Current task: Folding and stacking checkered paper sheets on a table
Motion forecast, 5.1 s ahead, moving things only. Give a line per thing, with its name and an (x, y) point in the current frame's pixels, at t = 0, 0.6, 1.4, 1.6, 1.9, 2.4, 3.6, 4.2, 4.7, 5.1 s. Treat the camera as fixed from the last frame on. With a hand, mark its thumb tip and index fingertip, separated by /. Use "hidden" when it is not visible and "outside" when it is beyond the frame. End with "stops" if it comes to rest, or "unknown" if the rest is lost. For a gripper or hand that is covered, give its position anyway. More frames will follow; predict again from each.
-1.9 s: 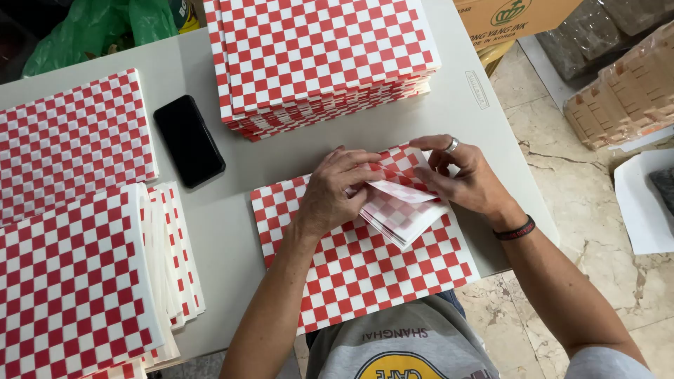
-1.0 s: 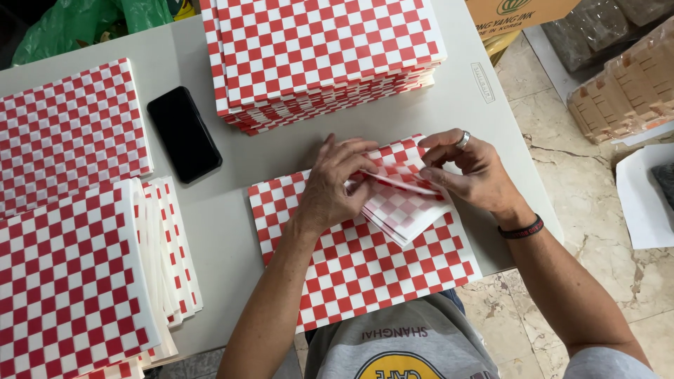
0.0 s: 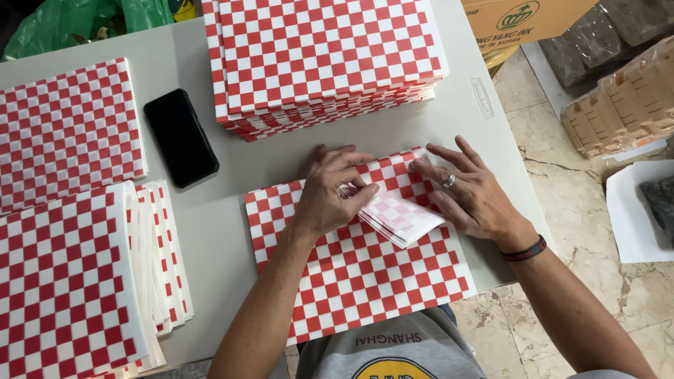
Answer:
right hand: (434, 192)/(414, 162) (450, 197)/(419, 154) (447, 197)/(419, 151) (452, 188)/(430, 146) (440, 186)/(422, 147) (451, 185)/(431, 142) (440, 193)/(414, 154) (438, 192)/(416, 153) (446, 180)/(427, 143) (446, 190)/(422, 148)

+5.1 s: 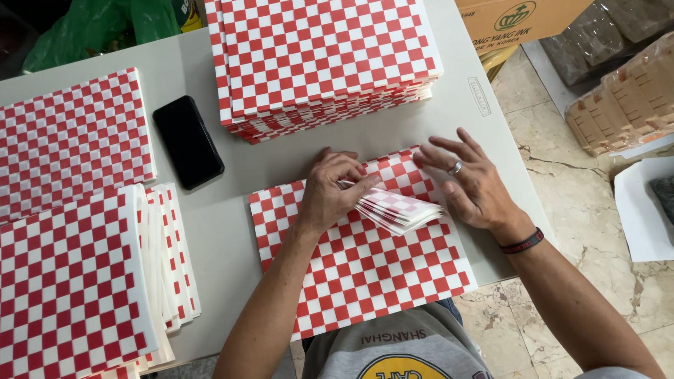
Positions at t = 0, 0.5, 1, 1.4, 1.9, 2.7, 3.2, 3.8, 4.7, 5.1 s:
left hand: (380, 181)/(363, 184) (379, 180)/(359, 189) (368, 168)/(361, 192) (381, 186)/(363, 189) (375, 172)/(361, 193) (372, 172)/(362, 195) (379, 183)/(363, 179) (380, 181)/(362, 188) (380, 183)/(361, 186) (374, 173)/(363, 190)

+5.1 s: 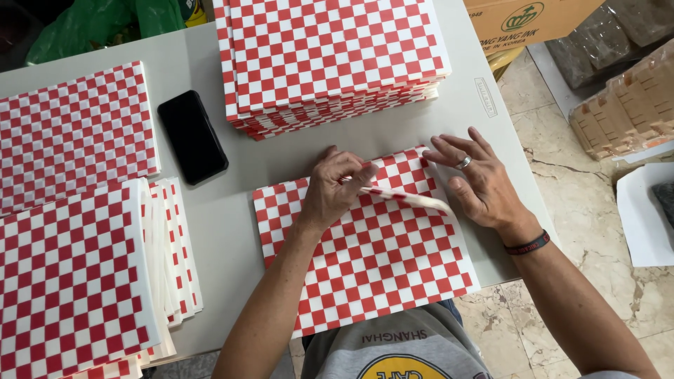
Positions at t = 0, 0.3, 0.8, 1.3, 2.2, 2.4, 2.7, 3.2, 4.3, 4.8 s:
left hand: (379, 172)/(367, 189) (386, 179)/(365, 186) (388, 185)/(374, 178) (382, 186)/(376, 183) (384, 188)/(366, 185) (383, 188)/(374, 171) (378, 172)/(370, 188) (386, 185)/(369, 186) (368, 174)/(364, 190) (383, 187)/(375, 168)
right hand: (450, 182)/(432, 136) (441, 188)/(424, 144) (452, 182)/(433, 137) (454, 180)/(434, 137) (442, 185)/(422, 147) (447, 195)/(423, 148) (456, 180)/(433, 137) (445, 189)/(420, 149) (449, 180)/(428, 139) (446, 189)/(419, 150)

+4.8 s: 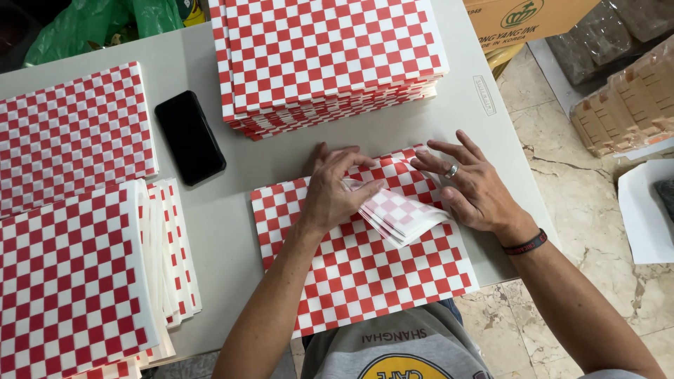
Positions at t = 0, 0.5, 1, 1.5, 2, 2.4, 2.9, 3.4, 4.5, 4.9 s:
left hand: (380, 188)/(372, 168) (384, 188)/(372, 181) (365, 188)/(366, 192) (381, 185)/(374, 165) (366, 166)/(365, 186) (380, 188)/(361, 186) (373, 175)/(363, 193) (377, 187)/(360, 187) (384, 186)/(374, 165) (382, 186)/(375, 181)
right hand: (443, 189)/(416, 150) (460, 187)/(439, 134) (452, 185)/(427, 139) (441, 192)/(417, 149) (446, 181)/(425, 140) (439, 193)/(416, 150) (449, 181)/(426, 140) (443, 191)/(417, 151) (461, 188)/(439, 136) (466, 183)/(449, 128)

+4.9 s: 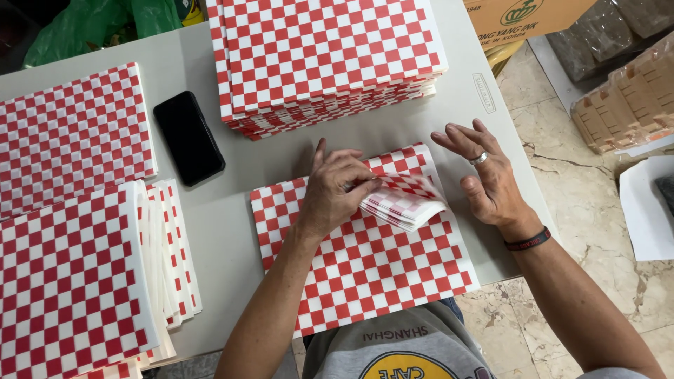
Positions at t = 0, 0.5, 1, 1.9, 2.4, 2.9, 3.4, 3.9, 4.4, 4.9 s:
left hand: (381, 185)/(374, 180) (375, 189)/(373, 183) (379, 181)/(362, 196) (383, 185)/(373, 168) (380, 185)/(376, 179) (362, 171)/(356, 194) (385, 191)/(376, 158) (382, 186)/(376, 160) (384, 186)/(367, 191) (382, 187)/(373, 172)
right hand: (466, 181)/(449, 126) (463, 179)/(438, 133) (445, 177)/(423, 141) (455, 186)/(434, 133) (461, 179)/(444, 125) (444, 175)/(426, 139) (437, 182)/(416, 146) (457, 185)/(433, 135) (443, 175)/(424, 140) (451, 187)/(428, 139)

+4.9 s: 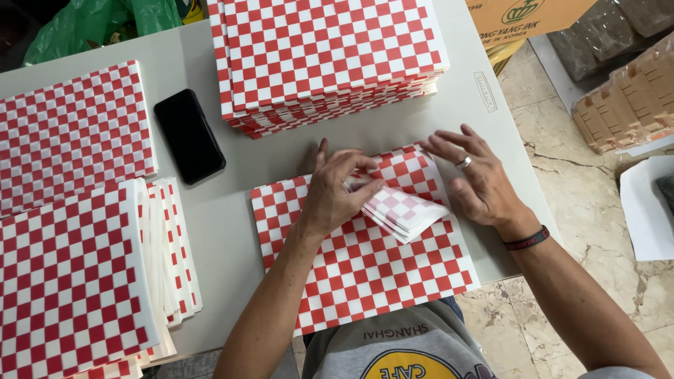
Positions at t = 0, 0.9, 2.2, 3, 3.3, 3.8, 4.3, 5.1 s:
left hand: (383, 185)/(374, 170) (381, 183)/(369, 183) (381, 177)/(371, 192) (376, 170)/(369, 189) (381, 185)/(366, 184) stops
right hand: (452, 185)/(429, 137) (436, 186)/(414, 146) (444, 176)/(424, 138) (450, 171)/(428, 133) (443, 178)/(421, 140) (454, 173)/(431, 131) (442, 180)/(419, 142) (444, 174)/(423, 139)

